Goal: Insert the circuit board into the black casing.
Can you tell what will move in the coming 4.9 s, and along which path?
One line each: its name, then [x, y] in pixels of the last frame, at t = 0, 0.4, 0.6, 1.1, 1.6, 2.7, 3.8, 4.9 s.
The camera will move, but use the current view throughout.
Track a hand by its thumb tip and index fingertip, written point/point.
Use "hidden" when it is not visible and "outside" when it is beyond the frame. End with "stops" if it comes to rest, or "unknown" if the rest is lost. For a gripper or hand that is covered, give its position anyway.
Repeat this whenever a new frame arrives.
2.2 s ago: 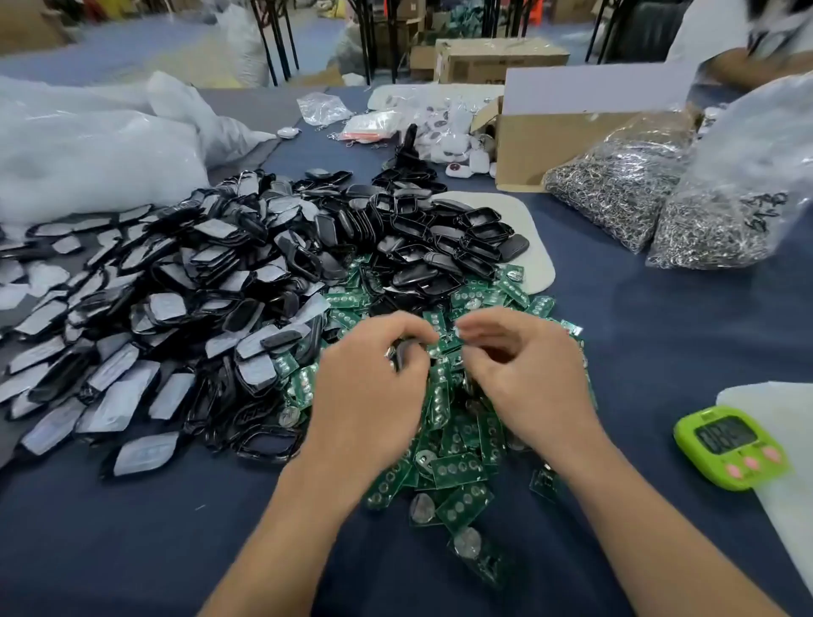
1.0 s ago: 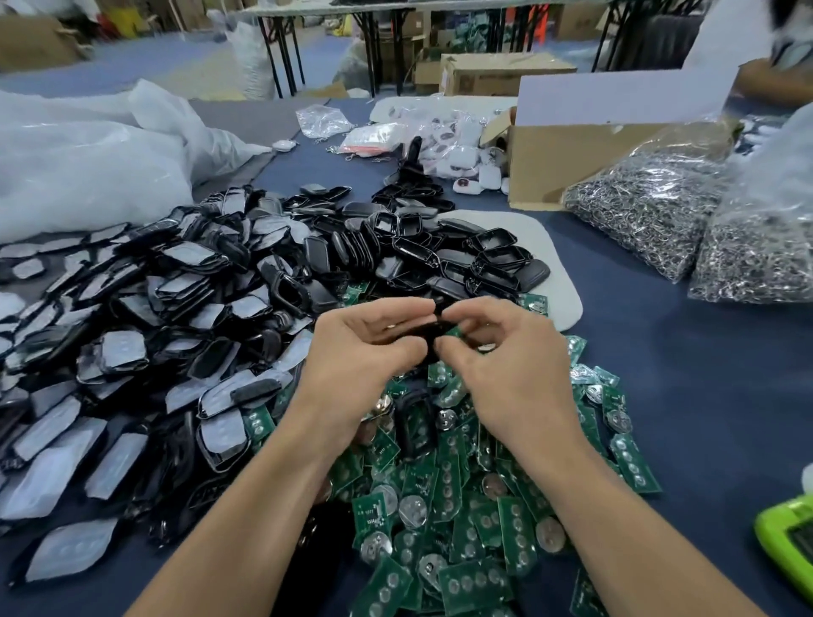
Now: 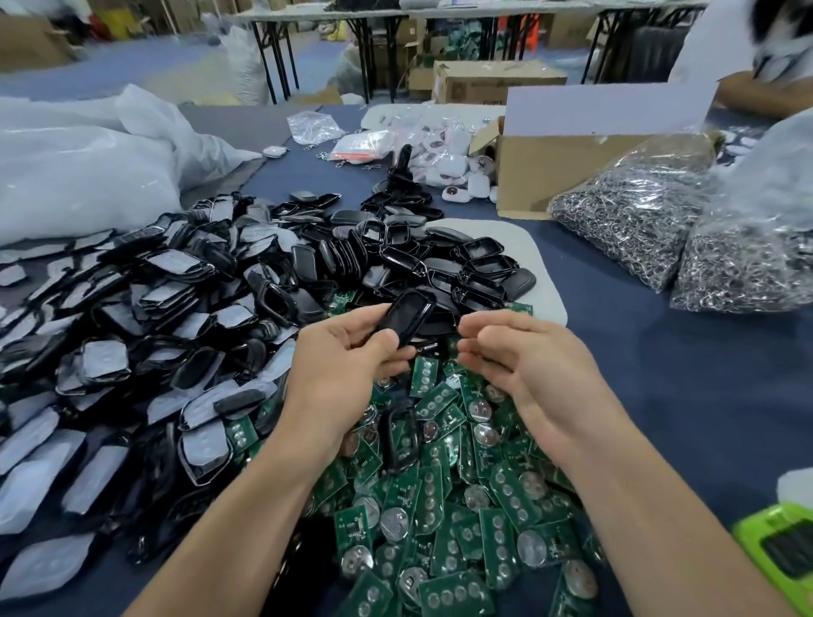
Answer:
black key fob casing: [405, 317] [398, 310] [402, 309] [411, 336] [423, 333] [418, 345] [251, 283] [155, 298]
green circuit board: hidden hidden [471, 390] [455, 335] [447, 329] [426, 341] [248, 280] [151, 294]
left hand: [396, 334]/[391, 304] [385, 331]/[382, 311] [386, 329]/[383, 306] [385, 344]/[400, 321] [401, 340]/[412, 319] [418, 355]/[412, 329] [256, 292]/[249, 290] [172, 309]/[172, 295]
right hand: [478, 342]/[463, 330] [455, 397]/[501, 399] [465, 392]/[483, 389] [456, 324]/[454, 327] [453, 322]/[459, 321] [424, 334]/[447, 351] [353, 316]/[338, 306] [291, 330]/[277, 318]

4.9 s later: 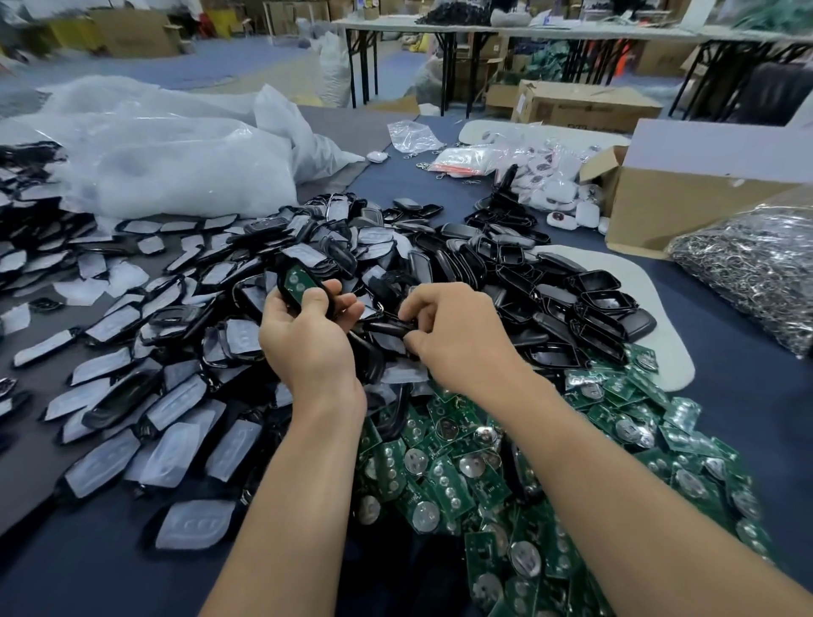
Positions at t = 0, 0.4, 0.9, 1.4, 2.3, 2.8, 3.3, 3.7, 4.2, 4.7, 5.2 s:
black key fob casing: [302, 288] [305, 287] [325, 285] [383, 289] [446, 321] [381, 298] [293, 298] [387, 281] [476, 327] [482, 324] [470, 333]
green circuit board: [300, 284] [302, 284] [323, 281] [383, 285] [446, 322] [381, 297] [296, 299] [387, 281] [478, 327] [482, 325] [470, 333]
black cover with grey button pad: [391, 341] [395, 336] [433, 333] [462, 329] [491, 340] [477, 348] [395, 370] hidden hidden hidden hidden
black cover with grey button pad: hidden hidden hidden hidden hidden hidden [353, 308] [452, 328] [526, 366] [566, 337] [526, 341]
left hand: [312, 299]/[319, 287] [314, 297]/[324, 288] [332, 297]/[337, 287] [400, 308]/[402, 298] [496, 330]/[467, 338] [420, 283]/[418, 300] [284, 284]/[302, 281] [395, 284]/[415, 283] [504, 345]/[516, 332] [543, 344]/[534, 325] [515, 344]/[500, 362]
right hand: [413, 336]/[403, 322] [415, 346]/[402, 327] [453, 341]/[447, 326] [479, 342]/[473, 319] [500, 347]/[496, 348] [496, 346]/[485, 345] [362, 300]/[393, 303] [458, 344]/[459, 338] [532, 370]/[526, 349] [579, 341]/[599, 363] [532, 362]/[550, 300]

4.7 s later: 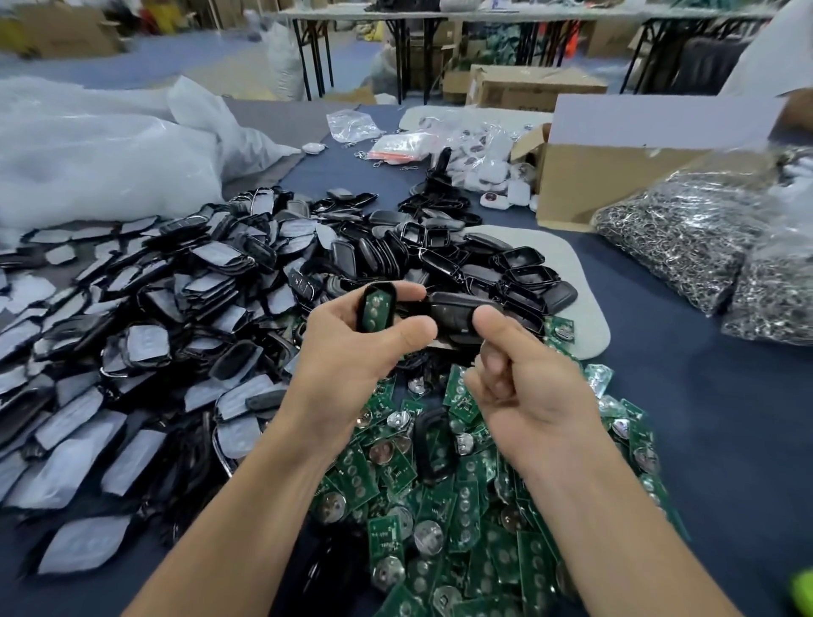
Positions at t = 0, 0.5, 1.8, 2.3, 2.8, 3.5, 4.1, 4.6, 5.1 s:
black key fob casing: [376, 309] [370, 319] [400, 321] [412, 333] [416, 339] [436, 348] [427, 339] [423, 337] [515, 284]
green circuit board: [376, 310] [371, 319] [401, 319] hidden hidden hidden hidden hidden hidden
black cover with grey button pad: [457, 315] [427, 323] [433, 315] [422, 330] [424, 340] [438, 345] [430, 336] [427, 334] [515, 284]
left hand: [436, 324]/[429, 306] [418, 327]/[401, 346] [407, 316]/[395, 273] [419, 352]/[424, 296] [444, 374]/[424, 317] [413, 335]/[423, 319] [426, 331]/[444, 309] [414, 286]/[449, 309] [356, 275]/[420, 290]
right hand: [471, 318]/[488, 338] [434, 344]/[447, 280] [421, 348]/[429, 303] [415, 359]/[417, 308] [419, 372]/[421, 320] [435, 364]/[416, 318] [434, 345]/[422, 320] [411, 342]/[401, 332] [526, 291]/[495, 284]

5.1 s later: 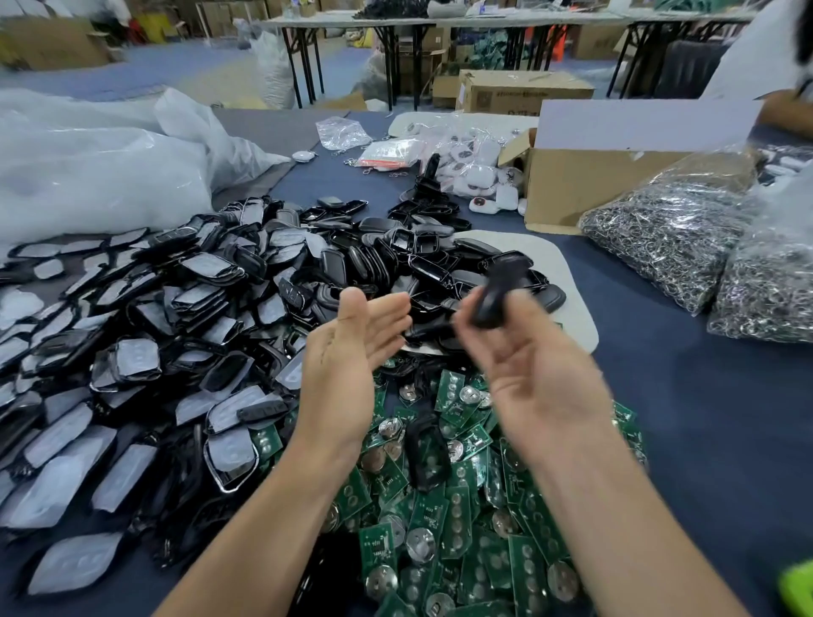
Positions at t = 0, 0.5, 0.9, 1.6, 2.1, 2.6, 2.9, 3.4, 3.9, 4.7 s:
black key fob casing: [499, 290] [691, 320] stops
black cover with grey button pad: [499, 290] [691, 320] stops
black key fob casing: hidden [458, 326] [444, 324] [380, 314] [404, 337] [399, 344] [412, 345] [423, 351] [426, 359] [428, 357]
green circuit board: hidden hidden hidden [451, 392] [463, 336] [456, 334] [449, 338] [429, 352] stops
left hand: [342, 285]/[408, 297] [347, 293]/[376, 300] [405, 328]/[409, 303] [380, 337]/[378, 285] [387, 342]/[414, 316] [394, 340]/[414, 316] [411, 364]/[426, 317] [422, 387]/[443, 316] [423, 372]/[445, 331] [421, 371]/[445, 338]
right hand: [510, 297]/[481, 290] [461, 351]/[456, 293] [461, 317]/[448, 314] [439, 392]/[455, 377] [477, 339]/[483, 334] [456, 364]/[439, 313] [461, 348]/[453, 325] [437, 338]/[445, 332] [435, 349]/[440, 354] [434, 355]/[433, 343]

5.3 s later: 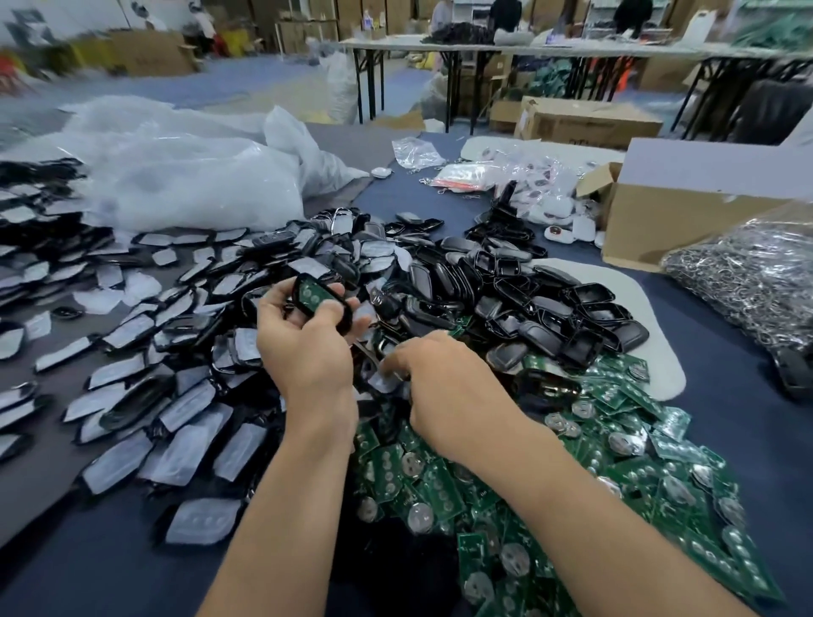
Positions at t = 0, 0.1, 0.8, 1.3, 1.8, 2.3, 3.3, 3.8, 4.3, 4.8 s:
black key fob casing: [321, 303] [320, 301] [464, 352] [292, 313] [252, 314] [227, 317] [394, 313] [450, 337] [445, 341] [452, 363]
green circuit board: [318, 298] [316, 296] [465, 342] hidden hidden hidden hidden [449, 336] stops
black cover with grey button pad: [386, 379] [389, 383] [507, 356] [372, 369] hidden hidden hidden hidden hidden hidden
black cover with grey button pad: hidden hidden hidden hidden hidden hidden [477, 335] [495, 353] [497, 352] [514, 349]
left hand: [329, 306]/[302, 282] [330, 305]/[301, 283] [471, 361]/[498, 335] [291, 311]/[298, 292] [252, 313]/[251, 294] [231, 322]/[227, 301] [406, 319]/[418, 314] [484, 339]/[486, 332] [491, 344]/[475, 349] [490, 363]/[517, 345]
right hand: [423, 391]/[375, 371] [416, 389]/[382, 375] [501, 365]/[497, 355] [388, 368]/[372, 369] [351, 351]/[314, 355] [365, 354]/[348, 359] [489, 345]/[494, 343] [510, 356]/[501, 364] [493, 385]/[497, 348] [507, 376]/[511, 340]

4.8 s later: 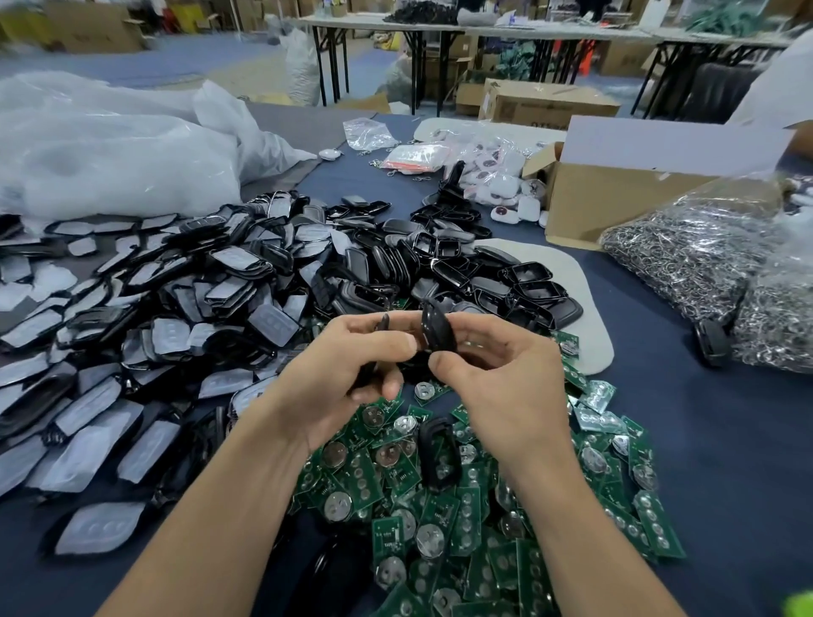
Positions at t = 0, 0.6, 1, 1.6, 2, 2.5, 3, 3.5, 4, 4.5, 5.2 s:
black key fob casing: [373, 347] [380, 324] [404, 330] [418, 338] [431, 350] [432, 361] [438, 350] [436, 341] [420, 346] [721, 369] hidden
green circuit board: [375, 326] [380, 324] [404, 329] hidden hidden hidden hidden hidden hidden hidden hidden
black cover with grey button pad: [437, 331] [448, 330] [430, 329] [427, 336] [435, 349] [435, 359] [440, 348] [438, 338] [422, 346] [721, 369] hidden
left hand: [412, 346]/[441, 327] [373, 312]/[406, 302] [402, 322]/[411, 289] [423, 353]/[428, 302] [424, 343]/[427, 314] [412, 333]/[429, 323] [426, 333]/[444, 318] [441, 346]/[448, 311] [410, 293]/[443, 322] [352, 282]/[390, 291] [399, 315]/[419, 313]
right hand: [431, 358]/[432, 321] [450, 351]/[430, 328] [425, 359]/[420, 330] [423, 367]/[425, 331] [429, 372]/[423, 328] [440, 353]/[431, 339] [441, 355]/[438, 331] [445, 357]/[438, 335] [411, 363]/[407, 349] [525, 320]/[517, 292] [447, 365]/[416, 335]

